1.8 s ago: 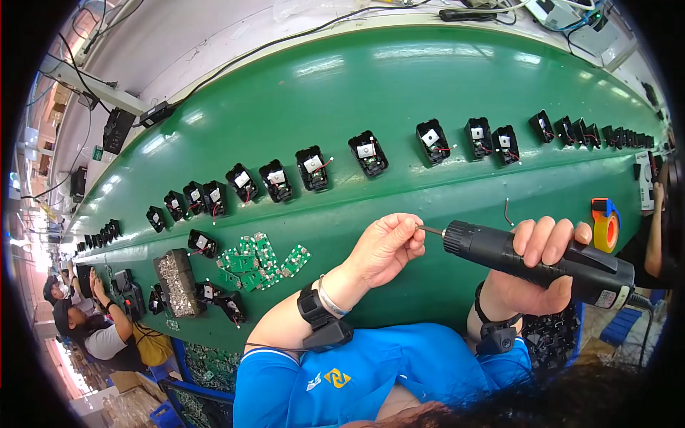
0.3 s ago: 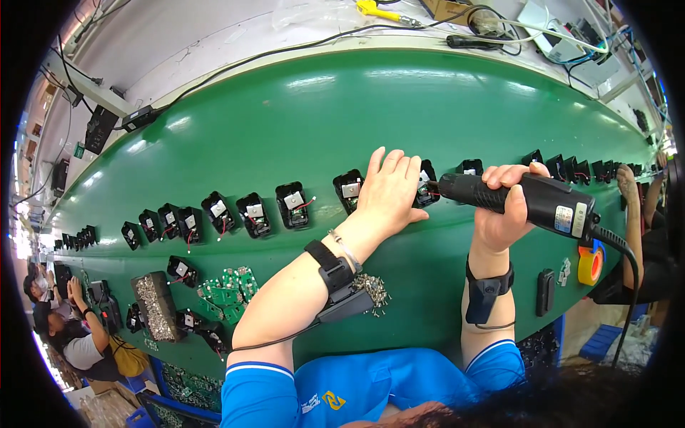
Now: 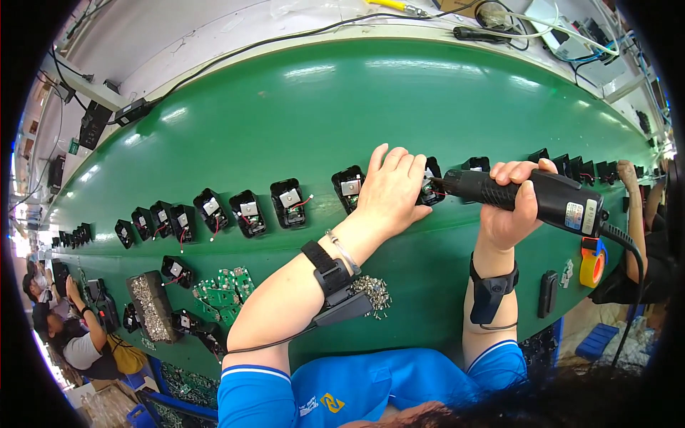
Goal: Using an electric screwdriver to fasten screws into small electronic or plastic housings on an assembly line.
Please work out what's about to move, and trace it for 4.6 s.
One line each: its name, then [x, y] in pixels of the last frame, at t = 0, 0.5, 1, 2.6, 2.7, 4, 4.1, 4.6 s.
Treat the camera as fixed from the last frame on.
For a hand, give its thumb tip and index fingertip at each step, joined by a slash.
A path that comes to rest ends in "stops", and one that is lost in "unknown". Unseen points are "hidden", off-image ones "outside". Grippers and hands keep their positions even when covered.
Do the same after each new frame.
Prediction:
black electric screwdriver: [524, 196] [519, 192] [511, 198] [570, 306] [570, 306] [564, 201] stops
right hand: [528, 186]/[542, 158] [520, 183]/[534, 155] [491, 182]/[514, 165] [593, 328]/[607, 276] [593, 328]/[608, 277] [561, 190]/[577, 171] [561, 189]/[576, 170] [557, 188]/[571, 170]

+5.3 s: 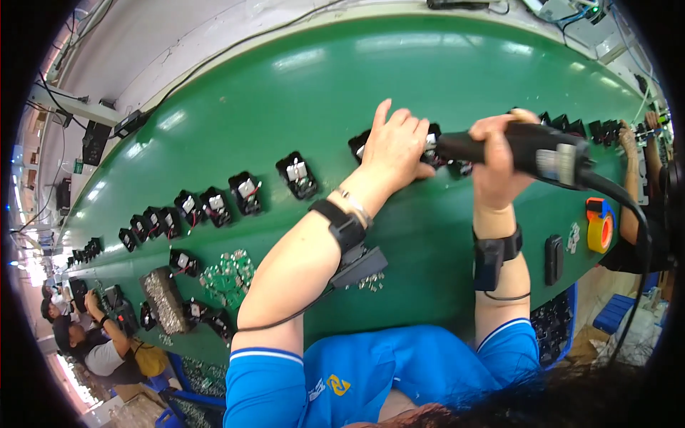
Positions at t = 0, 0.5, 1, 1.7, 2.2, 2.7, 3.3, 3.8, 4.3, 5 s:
black electric screwdriver: [516, 151] [541, 270] [555, 273] [569, 257] [584, 205] [553, 170] [546, 169] [543, 171] [532, 157] [514, 223]
green circuit board strip: [243, 265] [243, 265] [243, 265] [243, 265] [243, 265] [243, 265] [243, 265] [243, 265] [243, 265] [254, 244]
left hand: [426, 168]/[423, 127] [383, 295]/[388, 280] [396, 273]/[397, 267] [445, 221]/[451, 227] [461, 181]/[462, 137] [463, 179]/[465, 133] [460, 179]/[465, 135] [460, 180]/[462, 138] [459, 178]/[459, 137] [295, 262]/[287, 246]
right hand: [498, 134]/[518, 112] [554, 275]/[571, 232] [564, 278]/[578, 236] [598, 277]/[608, 224] [594, 205]/[606, 177] [548, 160]/[564, 138] [539, 159]/[557, 137] [532, 161]/[550, 141] [514, 144]/[532, 127] [521, 208]/[517, 187]

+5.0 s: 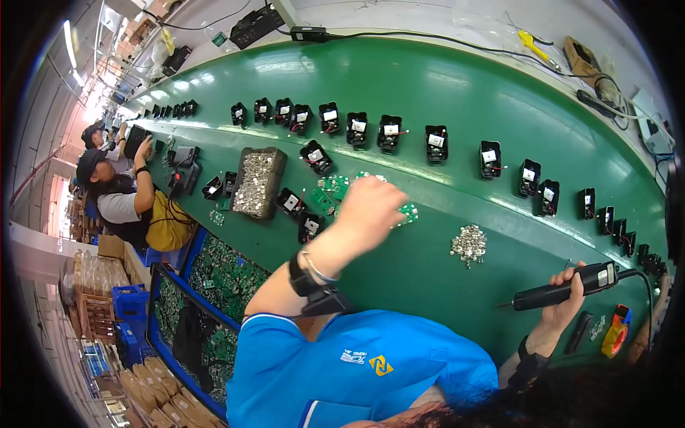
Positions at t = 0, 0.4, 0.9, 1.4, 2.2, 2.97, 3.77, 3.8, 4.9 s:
black electric screwdriver: [565, 287] [558, 271] [554, 274] [555, 261] [571, 282] [574, 286] [584, 300] [582, 298] [578, 292]
black plastic housing with wires: [290, 203] [290, 203] [290, 203] [294, 201] [389, 194] [456, 217] [470, 224] [470, 224] [469, 230]
green circuit board strip: [376, 192] [376, 187] [393, 185] [410, 195] stops
left hand: [402, 217]/[406, 200] [378, 194]/[378, 170] [391, 195]/[387, 165] [303, 210]/[285, 182] [392, 212]/[398, 173] [465, 271]/[482, 261] [464, 262]/[471, 261] [463, 262]/[471, 262] [453, 254]/[479, 204]
right hand: [576, 275]/[579, 259] [569, 257]/[573, 240] [568, 258]/[568, 247] [571, 249]/[570, 231] [581, 276]/[583, 256] [584, 283]/[586, 258] [608, 323]/[623, 276] [605, 324]/[622, 275] [595, 306]/[609, 269]

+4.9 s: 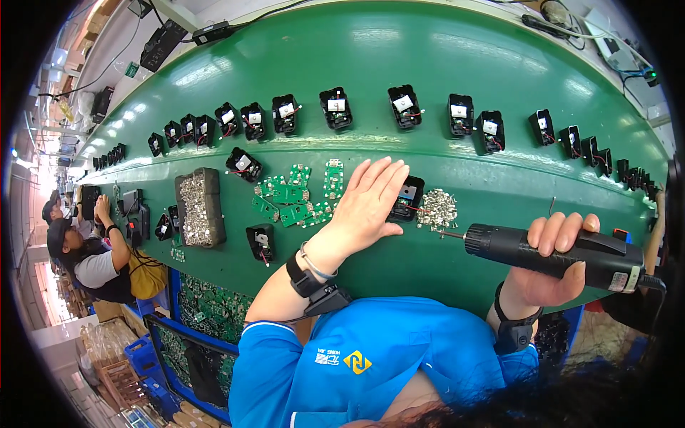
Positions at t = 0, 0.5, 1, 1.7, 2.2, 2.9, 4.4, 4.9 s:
black electric screwdriver: [553, 255] [538, 236] [527, 224] [520, 218] [522, 218] [520, 228] [611, 274] [601, 268]
black plastic housing with wires: [406, 199] [417, 212] [425, 218] [428, 222] [432, 223] [435, 223] hidden [490, 130]
left hand: [398, 229]/[407, 168] [420, 238]/[418, 179] [416, 241]/[423, 189] [419, 242]/[429, 198] [421, 243]/[433, 198] [425, 241]/[435, 197] [508, 153]/[519, 127] [463, 249]/[469, 241]
right hand: [580, 272]/[590, 218] [555, 259]/[572, 198] [544, 238]/[557, 187] [534, 233]/[543, 181] [535, 239]/[545, 183] [508, 254]/[529, 210] [621, 287]/[631, 257] [613, 279]/[622, 245]

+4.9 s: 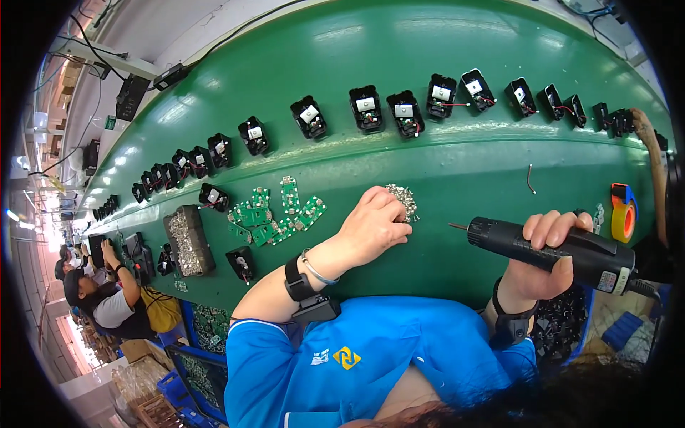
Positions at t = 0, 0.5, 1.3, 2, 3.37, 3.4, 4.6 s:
black electric screwdriver: [550, 250] [584, 240] [596, 218] [607, 153] [562, 95] stops
left hand: [402, 239]/[405, 231] [437, 196]/[442, 189] [469, 186]/[471, 193] [480, 113]/[473, 87] [485, 121]/[477, 79] [485, 121]/[477, 79] [476, 119]/[471, 76]
right hand: [568, 265]/[582, 216] [614, 267]/[626, 209] [621, 238]/[626, 182] [622, 161]/[628, 126] [552, 84]/[564, 65] stops

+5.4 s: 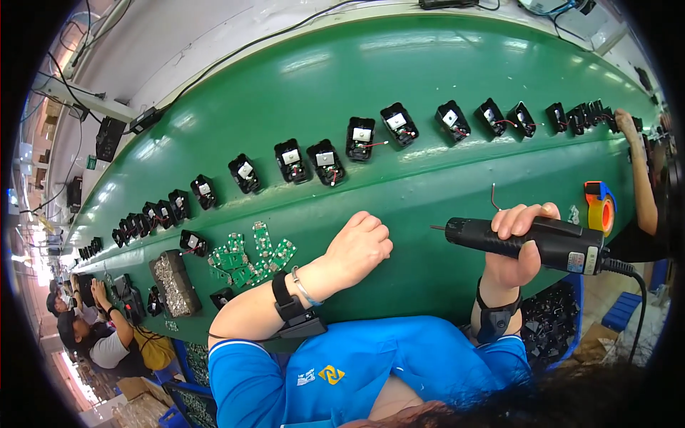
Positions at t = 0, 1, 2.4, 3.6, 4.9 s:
black electric screwdriver: [524, 241] [539, 229] [558, 186] [538, 125] [537, 125]
left hand: [383, 256]/[383, 250] [401, 231]/[399, 224] [443, 170]/[450, 178] [456, 153]/[447, 108] [453, 162]/[451, 115]
right hand: [531, 247]/[545, 203] [561, 236]/[569, 191] [583, 192]/[585, 147] [542, 114]/[550, 94] [555, 113]/[553, 98]

